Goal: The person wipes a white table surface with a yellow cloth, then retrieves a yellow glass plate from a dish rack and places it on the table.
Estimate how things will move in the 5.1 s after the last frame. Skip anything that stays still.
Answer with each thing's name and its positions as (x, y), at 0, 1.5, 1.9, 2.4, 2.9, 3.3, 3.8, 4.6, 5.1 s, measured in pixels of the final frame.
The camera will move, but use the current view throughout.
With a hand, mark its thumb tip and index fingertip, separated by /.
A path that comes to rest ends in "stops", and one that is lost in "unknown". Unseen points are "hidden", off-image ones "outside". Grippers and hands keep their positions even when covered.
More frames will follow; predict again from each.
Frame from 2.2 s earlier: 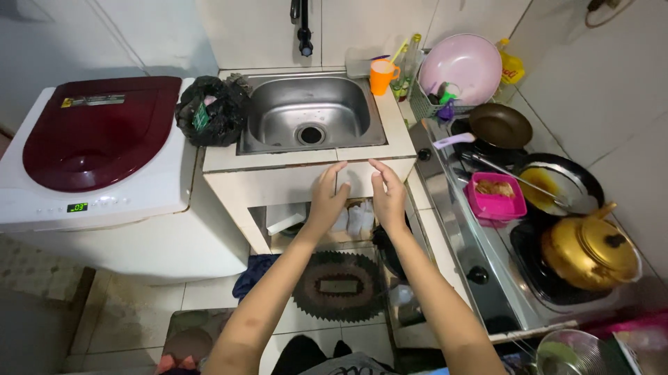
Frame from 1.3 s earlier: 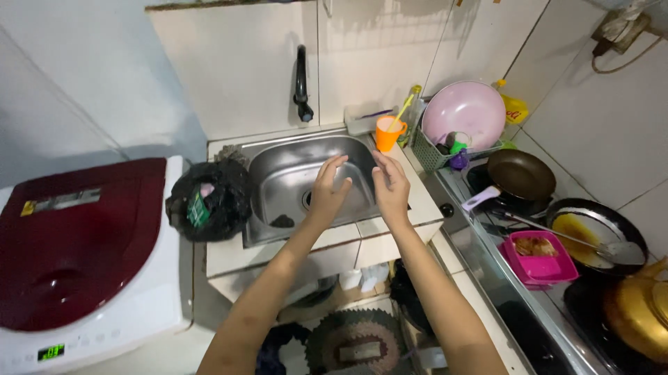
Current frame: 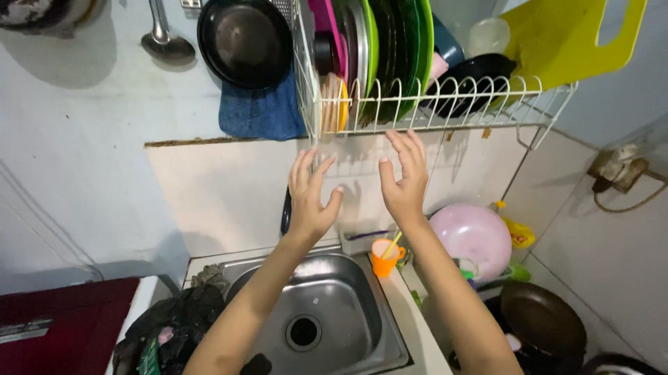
yellow glass plate: (390, 52) (390, 52) (390, 52) (390, 52) (390, 52) (380, 14) outside outside outside
left hand: (340, 189)/(335, 158) (369, 61)/(365, 10) (388, 40)/outside (388, 42)/outside (388, 43)/outside outside outside outside outside
right hand: (384, 157)/(387, 133) (403, 62)/(407, 19) (401, 45)/(409, 11) (399, 30)/(404, 9) (401, 34)/(405, 5) (405, 30)/outside (405, 28)/(408, 1) (407, 34)/(409, 7) (408, 55)/(412, 22)

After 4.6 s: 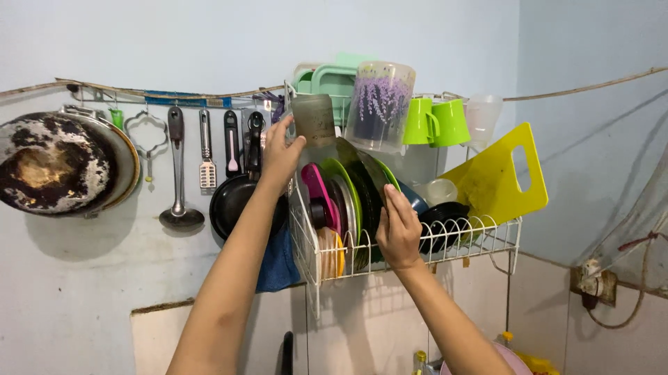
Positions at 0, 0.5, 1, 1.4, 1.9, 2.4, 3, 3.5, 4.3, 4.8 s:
yellow glass plate: (367, 187) (369, 183) (369, 184) (375, 189) (398, 195) (408, 204) (436, 215) (478, 227) (602, 262) outside
left hand: (304, 140)/(294, 118) (307, 144)/(294, 117) (308, 151)/(292, 123) (316, 157)/(298, 129) (318, 165)/(305, 138) (304, 160)/(290, 141) (376, 182)/(362, 152) (415, 198)/(409, 174) (506, 225)/(506, 202) (584, 252)/(584, 230)
right hand: (385, 204)/(384, 188) (389, 218)/(388, 197) (390, 215)/(388, 191) (394, 227)/(395, 205) (414, 234)/(418, 211) (438, 240)/(441, 214) (487, 244)/(492, 213) (538, 245)/(541, 218) outside outside

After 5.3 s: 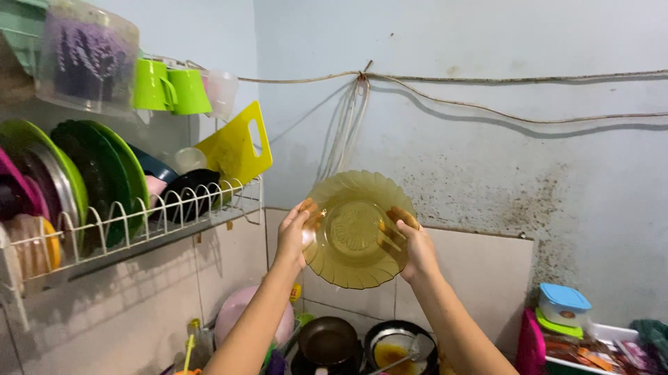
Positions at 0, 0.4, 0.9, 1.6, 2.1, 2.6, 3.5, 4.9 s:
yellow glass plate: (356, 229) (376, 247) (399, 272) (421, 302) (434, 323) (442, 348) outside outside
left hand: (308, 212)/(306, 199) (332, 225)/(327, 214) (352, 255)/(352, 247) (373, 282)/(373, 275) (385, 304)/(386, 303) (395, 320)/(400, 316) (424, 371)/(434, 363) outside
right hand: (401, 222)/(395, 209) (420, 241)/(414, 228) (445, 262)/(435, 250) (469, 291)/(458, 279) (482, 313)/(474, 302) (494, 348)/(490, 337) outside outside

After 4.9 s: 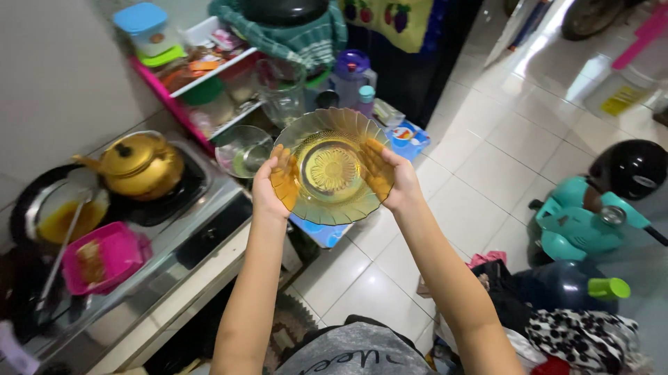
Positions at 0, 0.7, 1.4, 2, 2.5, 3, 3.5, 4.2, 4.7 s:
yellow glass plate: (331, 167) (425, 162) (476, 135) (511, 133) (556, 116) (604, 97) (620, 79) (633, 40) (646, 23)
left hand: (277, 157)/(279, 144) (374, 143)/(374, 134) (435, 107)/(441, 102) (481, 98)/(487, 95) (529, 81)/(534, 80) (577, 64)/(579, 64) (594, 49)/(597, 48) (613, 13)/(616, 13) outside
right hand: (382, 148)/(370, 140) (481, 154)/(466, 143) (530, 140)/(520, 131) (563, 147)/(554, 139) (609, 130)/(601, 123) (657, 109)/(648, 103) outside/(662, 84) outside outside

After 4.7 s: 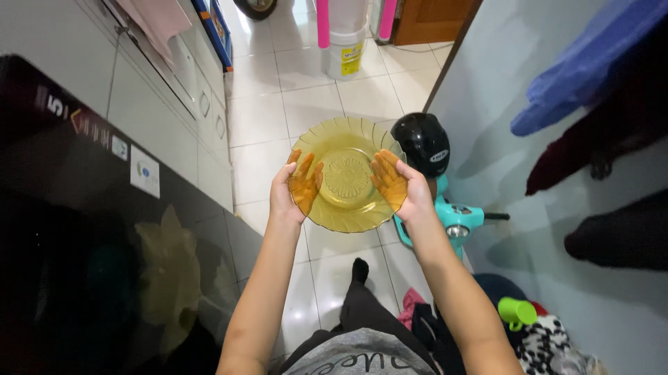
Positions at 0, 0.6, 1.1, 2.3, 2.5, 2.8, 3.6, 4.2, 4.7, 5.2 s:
yellow glass plate: (347, 175) (354, 91) (352, 53) outside outside outside outside outside outside outside
left hand: (294, 164)/(296, 150) (309, 81)/(309, 71) (310, 41)/(310, 34) outside outside outside outside outside outside outside
right hand: (398, 161)/(387, 153) (398, 78)/(387, 72) (391, 39)/(381, 36) outside outside outside outside outside outside outside

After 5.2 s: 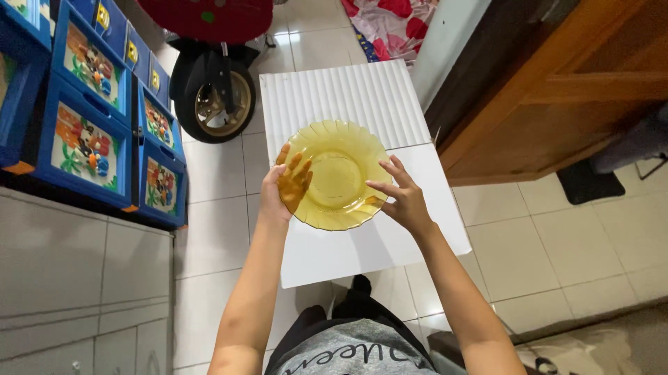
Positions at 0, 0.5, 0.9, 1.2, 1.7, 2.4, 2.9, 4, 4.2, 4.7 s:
yellow glass plate: (335, 175) (356, 149) (360, 137) (358, 121) (350, 103) (346, 89) (345, 87) (342, 95) stops
left hand: (283, 166)/(285, 144) (305, 141)/(307, 122) (309, 126)/(315, 112) (295, 110)/(312, 100) (309, 99)/(309, 96) (311, 89)/(305, 97) (316, 90)/(304, 92) (328, 95)/(305, 93) stops
right hand: (368, 198)/(367, 183) (389, 167)/(390, 155) (393, 153)/(395, 143) (390, 139)/(391, 128) (382, 113)/(383, 109) (379, 92)/(381, 100) (374, 80)/(376, 87) (364, 84)/(375, 86) (361, 85)/(375, 87) (358, 83)/(377, 85)

